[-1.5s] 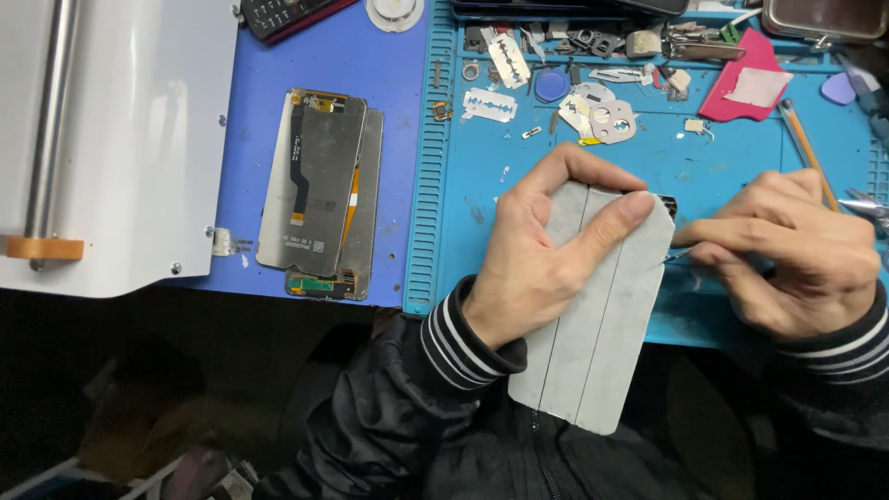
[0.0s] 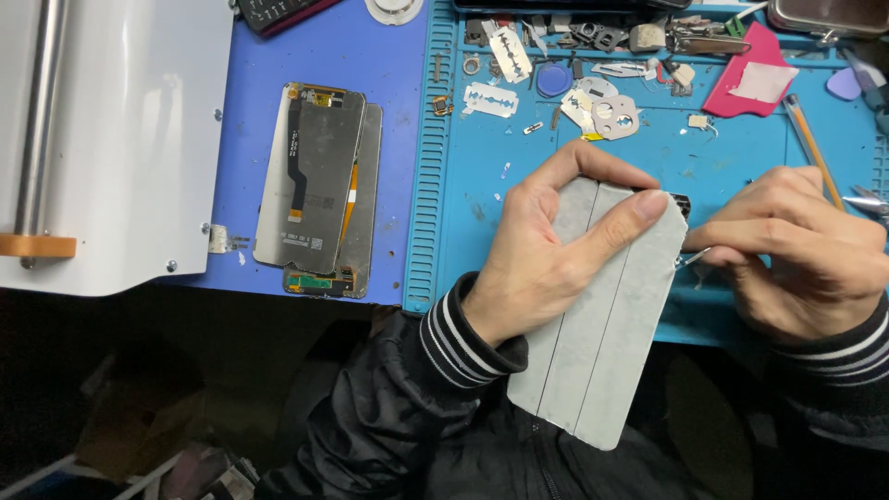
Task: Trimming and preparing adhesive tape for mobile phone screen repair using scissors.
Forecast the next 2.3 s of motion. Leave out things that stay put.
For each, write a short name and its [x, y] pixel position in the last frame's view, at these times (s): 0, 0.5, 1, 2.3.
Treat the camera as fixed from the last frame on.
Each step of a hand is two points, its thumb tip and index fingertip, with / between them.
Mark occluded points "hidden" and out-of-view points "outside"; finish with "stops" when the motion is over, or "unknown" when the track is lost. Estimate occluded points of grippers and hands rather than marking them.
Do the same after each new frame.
gray lined adhesive sheet on phone screen: [597, 314] [598, 312] [592, 294] [596, 289]
small thin razor blade: [693, 257] [693, 259] [720, 236] [671, 253]
left hand: [655, 200]/[646, 191] [657, 199]/[647, 190] [635, 172]/[624, 159] [626, 157]/[621, 154]
right hand: [710, 248]/[690, 242] [701, 247]/[687, 247] [736, 225]/[713, 228] [688, 251]/[668, 225]

